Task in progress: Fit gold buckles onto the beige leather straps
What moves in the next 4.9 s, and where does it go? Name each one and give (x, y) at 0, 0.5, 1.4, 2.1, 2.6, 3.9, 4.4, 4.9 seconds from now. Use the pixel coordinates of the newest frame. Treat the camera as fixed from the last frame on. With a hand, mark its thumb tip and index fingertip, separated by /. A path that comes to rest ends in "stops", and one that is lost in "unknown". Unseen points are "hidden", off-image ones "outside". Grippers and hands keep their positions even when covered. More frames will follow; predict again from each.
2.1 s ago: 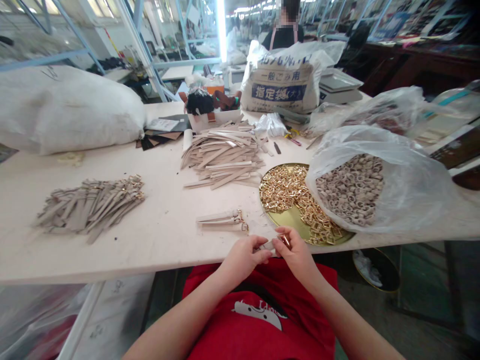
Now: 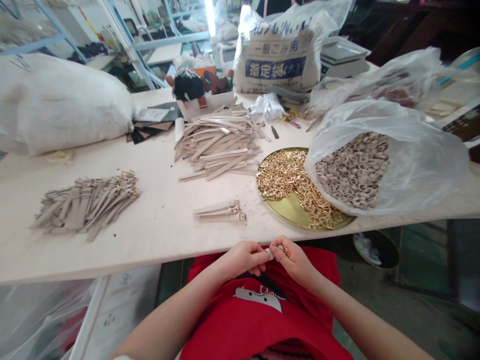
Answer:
beige leather strap with gold buckle: (268, 254) (268, 256) (231, 218) (194, 201) hidden hidden hidden hidden
small bunch of buckled beige straps: (221, 212) (221, 212) (225, 212) (184, 196) (82, 187) hidden hidden hidden
small beige leather loop: hidden hidden hidden hidden hidden hidden (343, 177) (283, 210)
left hand: (273, 256)/(266, 265) (274, 257)/(269, 270) (221, 216)/(226, 205) (174, 203)/(181, 196) (104, 183)/(99, 180) (271, 202)/(272, 203) (267, 210)/(270, 209) (260, 222)/(265, 214)
right hand: (274, 248)/(273, 253) (274, 248)/(265, 245) (244, 220)/(245, 212) (245, 224)/(245, 214) (239, 223)/(237, 219) (337, 188)/(335, 189) (344, 179)/(340, 175) (284, 211)/(279, 204)

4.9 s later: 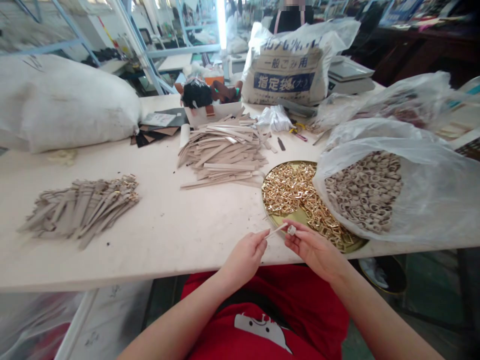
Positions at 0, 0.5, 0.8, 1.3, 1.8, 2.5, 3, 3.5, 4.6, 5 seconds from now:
beige leather strap: (269, 235) (266, 250) (260, 255) (257, 278) (261, 269) (266, 239) (264, 235) (261, 247) (262, 252) (269, 256)
small beige leather loop: (292, 230) (287, 244) (284, 239) (281, 243) (278, 256) (266, 240) hidden hidden hidden hidden
gold buckle: hidden hidden hidden hidden hidden hidden (294, 201) (274, 243) (268, 252) (267, 256)
left hand: (267, 242)/(272, 233) (266, 255)/(269, 240) (267, 251)/(271, 253) (267, 260)/(268, 273) (266, 263)/(267, 277) (267, 246)/(266, 232) (265, 238)/(263, 247) (275, 240)/(269, 244) (271, 251)/(267, 260) (272, 257)/(267, 263)
right hand: (293, 232)/(287, 222) (290, 241)/(285, 235) (288, 239)/(289, 238) (284, 243)/(280, 235) (281, 255)/(274, 250) (271, 244)/(273, 223) (296, 202)/(296, 205) (277, 245)/(277, 248) (274, 246)/(274, 252) (275, 250)/(276, 256)

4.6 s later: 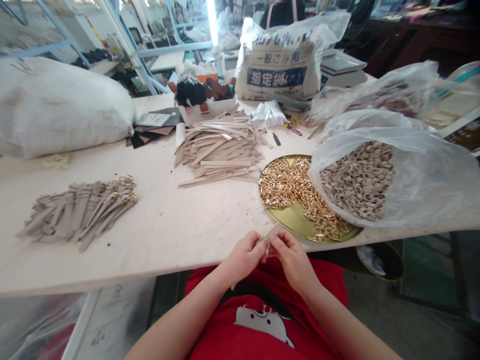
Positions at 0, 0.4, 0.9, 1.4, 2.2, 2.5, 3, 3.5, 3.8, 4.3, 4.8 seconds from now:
beige leather strap: (259, 243) (266, 245) (265, 245) (265, 236) (264, 235) (276, 229) (271, 232) (267, 227) (269, 233) (268, 238) (270, 256)
gold buckle: (265, 243) (264, 245) (264, 245) (260, 235) hidden hidden hidden hidden hidden (259, 236) (272, 249)
small beige leather loop: hidden hidden hidden hidden (362, 180) (290, 220) (279, 231) (273, 223) (273, 232) (267, 241) (272, 256)
left hand: (268, 242)/(265, 250) (269, 248)/(265, 253) (270, 247)/(266, 254) (272, 237)/(260, 243) (276, 234)/(271, 247) (284, 231)/(282, 243) (272, 235)/(275, 245) (268, 226)/(271, 236) (269, 237)/(269, 249) (262, 241)/(262, 232) (270, 251)/(264, 253)
right hand: (271, 237)/(271, 243) (272, 241)/(273, 247) (270, 245)/(267, 246) (270, 237)/(272, 237) (361, 185)/(355, 181) (297, 219)/(291, 213) (285, 228)/(279, 227) (275, 229)/(272, 228) (274, 235)/(274, 236) (285, 230)/(272, 241) (274, 252)/(274, 255)

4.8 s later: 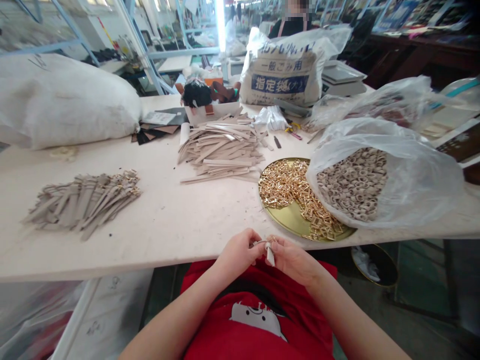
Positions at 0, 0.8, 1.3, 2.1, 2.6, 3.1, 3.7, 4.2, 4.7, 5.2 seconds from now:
beige leather strap: (266, 250) (260, 247) (264, 254) (226, 227) stops
gold buckle: (269, 244) (279, 245) (281, 253) (246, 214) stops
beige leather strap: hidden hidden hidden (217, 175) (212, 181) (257, 229) (255, 227) (259, 241) (252, 241) (258, 248)
small beige leather loop: hidden hidden hidden hidden hidden hidden hidden (300, 204) (278, 219) (279, 222)
left hand: (266, 244)/(261, 247) (264, 249)/(264, 252) (272, 261)/(270, 254) (220, 180)/(221, 181) (210, 185)/(207, 186) (264, 221)/(260, 218) (258, 221)/(254, 217) (247, 230)/(256, 234) (255, 238)/(259, 240) (260, 246)/(263, 233)
right hand: (271, 244)/(270, 247) (269, 246)/(268, 245) (272, 251)/(266, 250) (262, 226)/(257, 223) (264, 228)/(258, 225) (359, 196)/(357, 195) (356, 199)/(356, 199) (297, 207)/(299, 207) (281, 217)/(279, 216) (283, 222)/(279, 218)

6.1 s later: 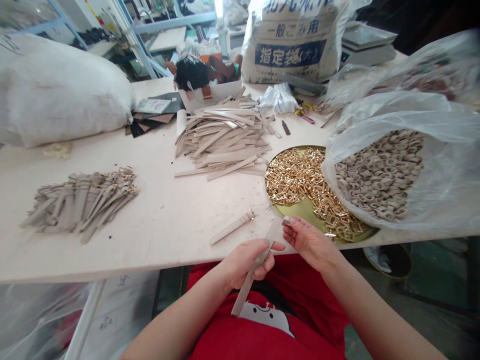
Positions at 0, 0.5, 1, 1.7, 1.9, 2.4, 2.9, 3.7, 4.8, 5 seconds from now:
beige leather strap: (257, 266) (268, 249) (272, 249) (254, 238) (256, 244) (270, 233) (277, 244) (272, 247) (275, 248) (279, 237)
small beige leather loop: (287, 222) (283, 236) (276, 247) hidden hidden hidden hidden hidden hidden hidden
gold buckle: hidden hidden hidden hidden (303, 195) (284, 234) (290, 234) (275, 249) (271, 249) (272, 236)
left hand: (269, 243)/(284, 250) (271, 252)/(273, 265) (273, 256)/(277, 251) (264, 224)/(267, 232) (265, 226)/(268, 233) (279, 237)/(276, 243) (276, 247)/(273, 257) (275, 248)/(274, 260) (283, 254)/(272, 263) (286, 242)/(280, 234)
right hand: (291, 221)/(289, 219) (284, 238)/(279, 232) (281, 248)/(278, 243) (296, 197)/(292, 200) (301, 195)/(303, 199) (281, 240)/(280, 233) (294, 235)/(288, 227) (282, 242)/(282, 246) (281, 248)/(281, 248) (294, 240)/(286, 243)

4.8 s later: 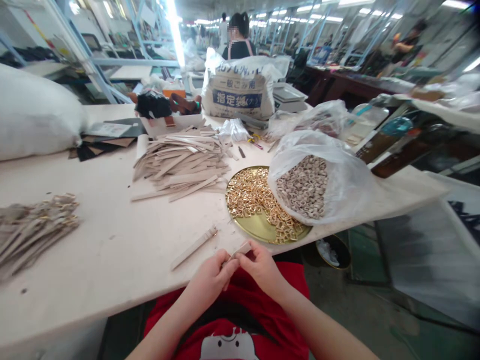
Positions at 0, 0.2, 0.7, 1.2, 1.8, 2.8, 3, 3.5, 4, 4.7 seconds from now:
beige leather strap: (233, 258) (235, 247) (238, 245) (240, 250) (236, 254) (233, 265) (235, 271) (236, 266) (228, 257) (194, 247)
gold buckle: (229, 259) (229, 247) hidden hidden (232, 254) (250, 255) (254, 260) (252, 257) (234, 257) (214, 230)
small beige leather loop: hidden hidden (306, 197) (248, 242) (238, 254) (238, 263) (239, 269) (240, 264) hidden hidden
left hand: (238, 261)/(231, 273) (241, 251)/(238, 245) (244, 245)/(242, 256) (245, 250)/(245, 264) (237, 260)/(239, 251) (240, 273)/(238, 266) (241, 278)/(238, 267) (245, 271)/(242, 269) (237, 266)/(236, 253) (195, 191)/(197, 191)
right hand: (237, 256)/(238, 257) (245, 246)/(240, 250) (307, 201)/(305, 202) (256, 240)/(257, 247) (243, 253)/(242, 250) (243, 255)/(248, 250) (244, 262)/(245, 259) (246, 257)/(246, 257) (237, 253)/(234, 259) (225, 245)/(220, 242)

